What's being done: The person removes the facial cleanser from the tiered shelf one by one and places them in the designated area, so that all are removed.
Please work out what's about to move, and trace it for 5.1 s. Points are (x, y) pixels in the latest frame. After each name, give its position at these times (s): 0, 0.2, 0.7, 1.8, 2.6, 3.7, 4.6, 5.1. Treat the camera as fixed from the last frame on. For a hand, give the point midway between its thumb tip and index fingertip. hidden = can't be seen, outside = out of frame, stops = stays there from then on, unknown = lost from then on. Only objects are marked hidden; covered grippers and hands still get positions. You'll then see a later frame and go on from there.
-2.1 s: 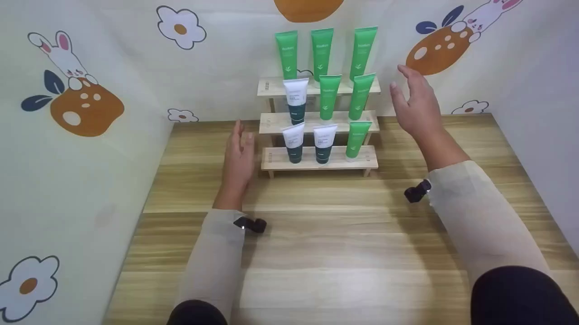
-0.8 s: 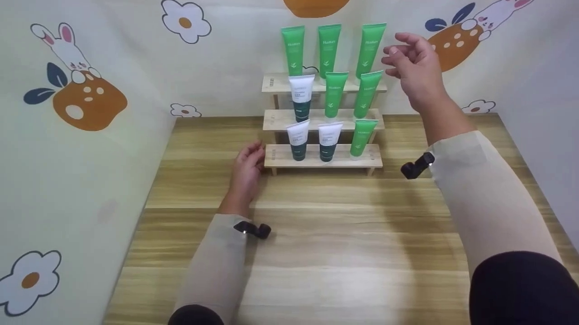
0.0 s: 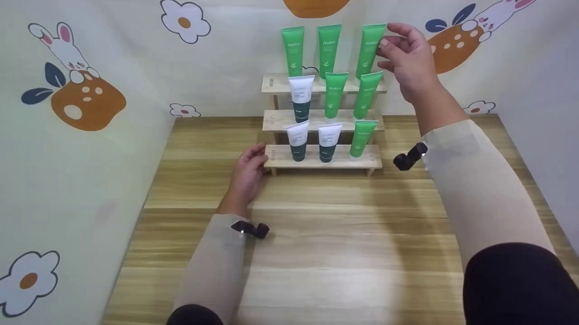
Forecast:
green facial cleanser tube: (369, 51) (368, 50) (372, 50) (414, 84) (409, 116) (400, 135) stops
right hand: (381, 37) (378, 39) (379, 41) (425, 67) (416, 100) (405, 117) stops

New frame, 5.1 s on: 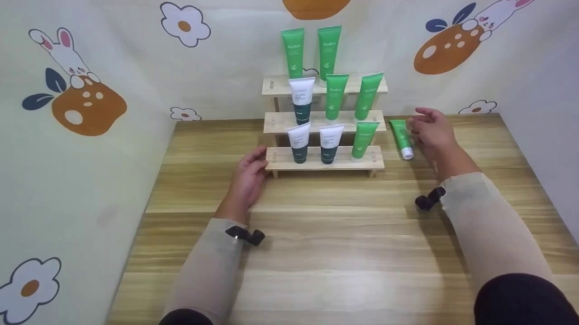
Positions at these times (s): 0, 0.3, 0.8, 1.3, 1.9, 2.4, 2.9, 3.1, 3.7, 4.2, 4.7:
green facial cleanser tube: (327, 52) (327, 52) (327, 52) (327, 52) (327, 52) (327, 52) (328, 53) (329, 53) (349, 52) (377, 52) (401, 58)
right hand: (408, 117) (405, 106) (400, 85) (392, 62) (371, 36) (347, 31) (332, 36) (334, 36) (355, 33) (388, 29) (416, 35)

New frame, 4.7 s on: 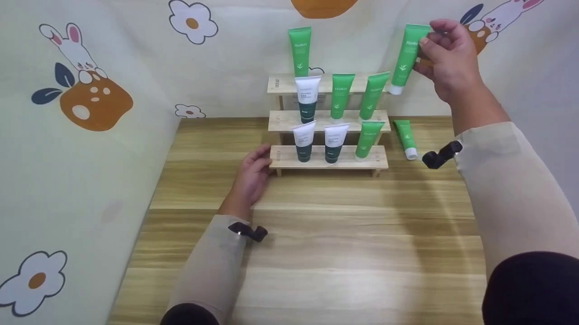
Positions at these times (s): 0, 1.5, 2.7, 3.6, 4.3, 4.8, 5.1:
green facial cleanser tube: (407, 59) (431, 129) (425, 137) stops
right hand: (423, 35) (438, 108) (426, 118) (430, 125) (432, 120) (427, 93) (422, 72)

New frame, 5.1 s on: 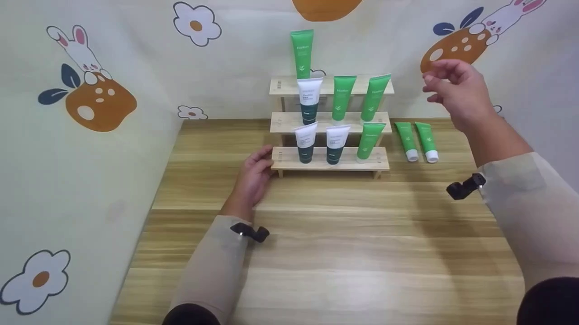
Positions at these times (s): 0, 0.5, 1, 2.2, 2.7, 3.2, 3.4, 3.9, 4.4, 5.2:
green facial cleanser tube: (303, 55) (303, 55) (303, 55) (303, 55) (303, 56) (325, 57) (337, 56) (369, 56) (400, 57) (435, 85)
right hand: (423, 75) (402, 53) (373, 34) (311, 35) (307, 38) (329, 36) (342, 35) (377, 34) (412, 37) (445, 63)

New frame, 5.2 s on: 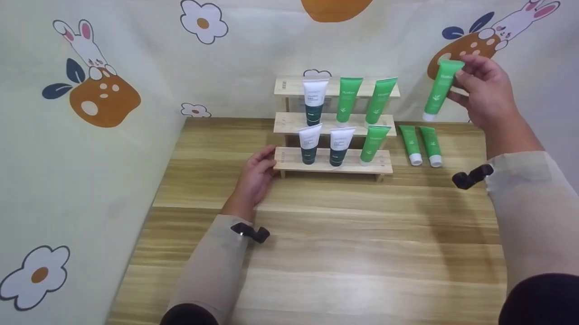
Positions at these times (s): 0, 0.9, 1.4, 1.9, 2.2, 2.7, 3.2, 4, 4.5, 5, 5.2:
green facial cleanser tube: (441, 89) (457, 136) (456, 140) (451, 147) stops
right hand: (453, 67) (465, 113) (463, 118) (456, 125) (458, 125) (460, 125) (458, 104) (430, 96) (410, 87) (396, 84) (392, 85)

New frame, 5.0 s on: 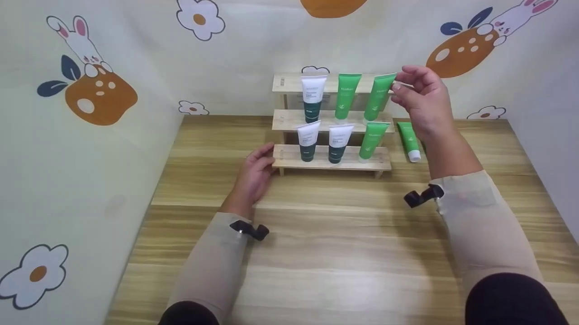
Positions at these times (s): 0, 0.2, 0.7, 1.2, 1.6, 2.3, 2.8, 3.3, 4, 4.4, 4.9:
green facial cleanser tube: (378, 97) (378, 97) (381, 97) (400, 100) (415, 104) (463, 119) (482, 129) (480, 138) (473, 142) stops
right hand: (394, 80) (390, 81) (390, 83) (411, 82) (429, 85) (478, 99) (494, 111) (490, 119) (479, 121) (478, 124) (482, 125)

